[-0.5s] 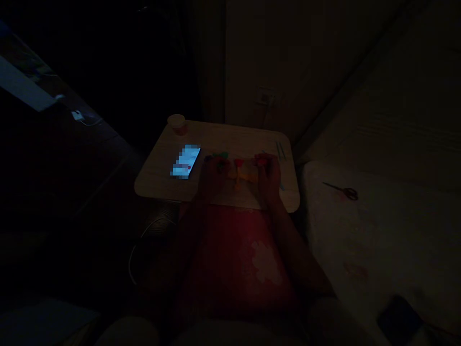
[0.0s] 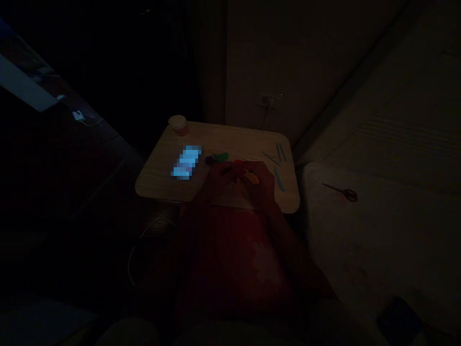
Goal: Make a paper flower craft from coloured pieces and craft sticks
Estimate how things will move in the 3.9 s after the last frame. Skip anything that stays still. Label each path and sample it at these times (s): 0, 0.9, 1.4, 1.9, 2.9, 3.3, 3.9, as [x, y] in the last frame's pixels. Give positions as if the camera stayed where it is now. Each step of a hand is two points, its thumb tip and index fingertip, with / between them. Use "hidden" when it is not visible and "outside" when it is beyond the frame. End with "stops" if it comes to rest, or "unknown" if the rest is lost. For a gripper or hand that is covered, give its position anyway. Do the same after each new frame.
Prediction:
left hand: [242, 169]/[241, 174] [213, 154]/[213, 159] [241, 171]/[241, 178] [228, 166]/[229, 168] [230, 165]/[227, 179] [228, 165]/[234, 164] [235, 163]/[238, 163]
right hand: [239, 174]/[239, 164] [284, 162]/[279, 170] [245, 174]/[241, 172] [256, 166]/[255, 164] [252, 166]/[249, 179] [250, 165]/[245, 163] [246, 164]/[243, 164]

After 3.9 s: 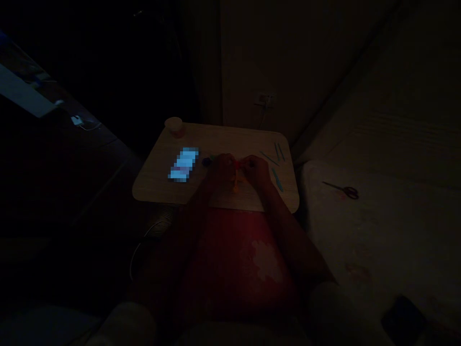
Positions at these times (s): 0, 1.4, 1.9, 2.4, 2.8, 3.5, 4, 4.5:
red and orange craft flower: [237, 173] [242, 165] stops
left hand: [233, 164]/[236, 164] [242, 164]/[239, 164] [239, 161]/[240, 164] [245, 164]/[241, 166] [247, 161]/[241, 166] [247, 159]/[240, 166] [244, 156]/[238, 166] [243, 162]/[244, 162]
right hand: [244, 165]/[241, 164] [246, 158]/[249, 155] [244, 162]/[242, 156] [245, 162]/[246, 160] [244, 162]/[247, 161] [250, 156]/[247, 156] [245, 159]/[249, 159] [249, 158]/[246, 157]

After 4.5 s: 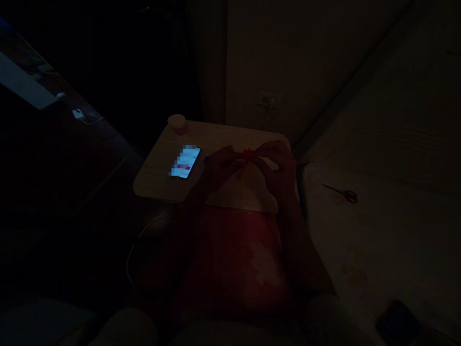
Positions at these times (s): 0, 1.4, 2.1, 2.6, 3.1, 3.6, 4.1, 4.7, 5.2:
red and orange craft flower: [246, 162] [245, 164] [242, 165] [241, 161] [242, 167] [255, 171] [256, 168] stops
right hand: [252, 158]/[249, 157] [248, 165]/[247, 162] [253, 162]/[249, 155] [239, 172]/[243, 155] [246, 173]/[248, 176] [255, 174]/[257, 176] [244, 171]/[244, 173] [246, 171]/[246, 171] [242, 175]/[237, 171]

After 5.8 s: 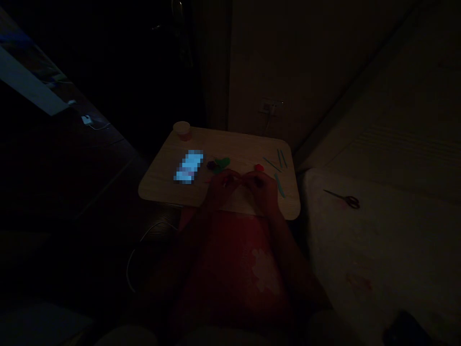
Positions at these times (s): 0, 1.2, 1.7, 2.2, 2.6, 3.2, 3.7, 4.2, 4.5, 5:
left hand: [240, 179]/[239, 179] [239, 179]/[236, 183] [239, 176]/[236, 185] [241, 179]/[233, 187] [232, 173]/[235, 175] [239, 175]/[236, 178] [241, 180]/[237, 182] [241, 180]/[239, 183] [240, 179]/[241, 186] [237, 175]/[235, 184]
right hand: [245, 181]/[244, 179] [236, 184]/[236, 186] [238, 181]/[237, 188] [236, 184]/[235, 187] [238, 182]/[240, 181] [241, 181]/[244, 179] [243, 181]/[242, 177] [243, 181]/[241, 180] [251, 177]/[249, 186] [247, 179]/[245, 184]

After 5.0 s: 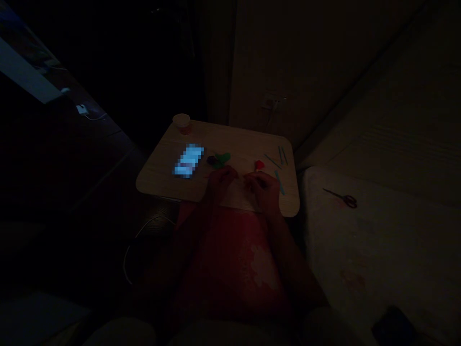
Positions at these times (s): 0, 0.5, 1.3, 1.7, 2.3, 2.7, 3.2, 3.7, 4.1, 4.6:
left hand: [238, 171]/[236, 180] [247, 182]/[246, 174] [243, 176]/[236, 189] [245, 178]/[241, 181] [241, 174]/[239, 175] [240, 173]/[237, 173] [240, 172]/[236, 164] [241, 172]/[241, 170] [244, 175]/[241, 173] [245, 175]/[243, 173]
right hand: [247, 175]/[245, 180] [250, 172]/[247, 194] [243, 181]/[241, 187] [248, 178]/[247, 183] [248, 174]/[248, 174] [246, 176]/[246, 175] [247, 175]/[249, 170] [249, 175]/[247, 175] [251, 176]/[248, 176] [250, 173]/[252, 170]

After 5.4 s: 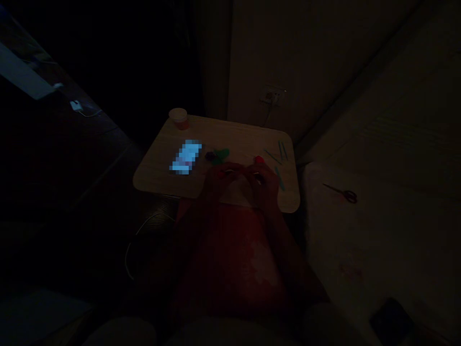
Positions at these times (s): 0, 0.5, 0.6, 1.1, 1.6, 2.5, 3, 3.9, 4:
red and orange craft flower: [259, 163] [259, 163] [259, 163] [259, 163] [259, 163] [259, 163] [258, 166] [243, 168] [241, 169]
small orange craft piece: [243, 169] [243, 171] [243, 171] [243, 172] [242, 173] [265, 177] [272, 172] [254, 162] [253, 164]
left hand: [242, 172]/[241, 169] [244, 172]/[240, 171] [243, 171]/[239, 172] [240, 169]/[239, 175] [240, 171]/[238, 177] [243, 165]/[244, 169] [260, 163]/[253, 163] [247, 171]/[246, 167] [247, 172]/[246, 167]
right hand: [247, 172]/[244, 174] [246, 173]/[247, 169] [245, 174]/[247, 169] [246, 174]/[244, 171] [245, 174]/[244, 175] [268, 169]/[263, 179] [275, 166]/[272, 172] [259, 164]/[254, 165] [257, 166]/[250, 166]

